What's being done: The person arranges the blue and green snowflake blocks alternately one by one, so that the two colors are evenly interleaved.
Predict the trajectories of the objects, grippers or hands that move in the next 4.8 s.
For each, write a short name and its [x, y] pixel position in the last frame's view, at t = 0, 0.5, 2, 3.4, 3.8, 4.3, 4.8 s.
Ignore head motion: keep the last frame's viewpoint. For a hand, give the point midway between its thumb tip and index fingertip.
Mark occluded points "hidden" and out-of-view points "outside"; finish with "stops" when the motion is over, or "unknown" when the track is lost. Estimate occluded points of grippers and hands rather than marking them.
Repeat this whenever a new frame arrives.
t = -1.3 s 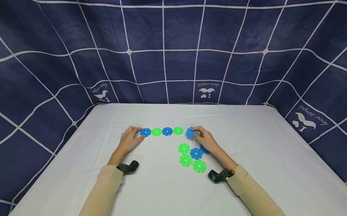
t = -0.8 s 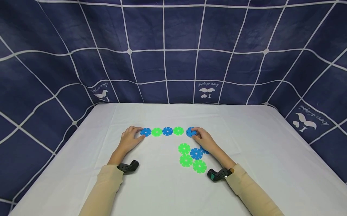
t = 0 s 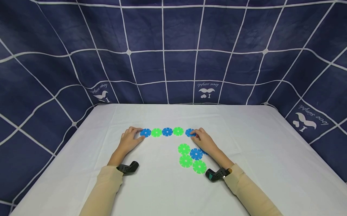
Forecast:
right hand: [189, 137] [189, 136] [186, 142] [183, 149] [184, 149] stops

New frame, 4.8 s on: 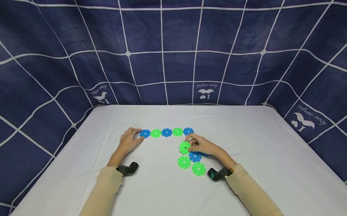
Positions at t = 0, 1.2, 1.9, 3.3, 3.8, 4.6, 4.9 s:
green snowflake block: [185, 148] [201, 127] [200, 131] stops
right hand: [185, 147] [202, 126] [201, 132] [199, 134] [199, 132] [191, 154] [191, 157]

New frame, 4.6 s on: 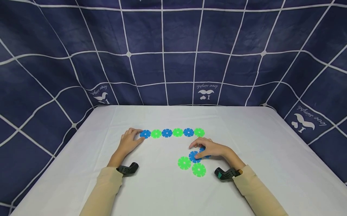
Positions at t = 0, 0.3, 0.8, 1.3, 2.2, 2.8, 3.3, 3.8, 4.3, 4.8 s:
blue snowflake block: [195, 157] [195, 157] [195, 156] [196, 153] [206, 133] [211, 129] [211, 130] [211, 132] stops
right hand: [191, 155] [191, 157] [191, 156] [192, 152] [204, 130] [213, 129] [212, 131] [211, 132] stops

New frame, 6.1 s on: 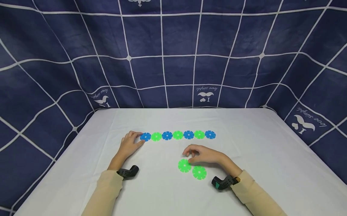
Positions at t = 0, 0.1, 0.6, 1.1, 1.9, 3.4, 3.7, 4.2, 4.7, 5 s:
green snowflake block: [185, 166] [185, 166] [185, 166] [185, 165] [185, 165] [188, 161] [194, 153] [213, 135] [222, 133] [221, 134]
right hand: [184, 160] [184, 162] [182, 168] [182, 167] [182, 167] [186, 161] [191, 152] [213, 133] [225, 133] [224, 135]

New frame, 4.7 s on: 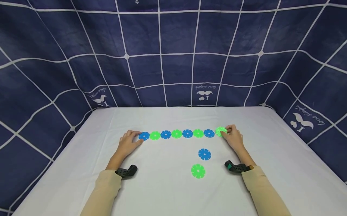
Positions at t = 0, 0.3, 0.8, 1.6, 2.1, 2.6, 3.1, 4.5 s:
right hand: [224, 131] [223, 133] [223, 133] [220, 134] [220, 134] [221, 131] [206, 141] [203, 156]

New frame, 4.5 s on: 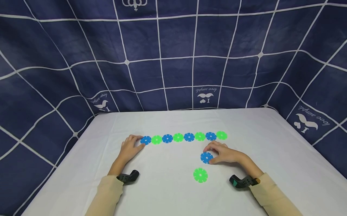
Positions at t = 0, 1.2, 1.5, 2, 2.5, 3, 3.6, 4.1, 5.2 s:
blue snowflake block: [207, 158] [209, 157] [212, 153] [219, 145] [228, 137] [236, 133] [234, 134] stops
right hand: [205, 160] [207, 155] [208, 151] [215, 142] [227, 134] [240, 132] [237, 134] [236, 135] [235, 136]

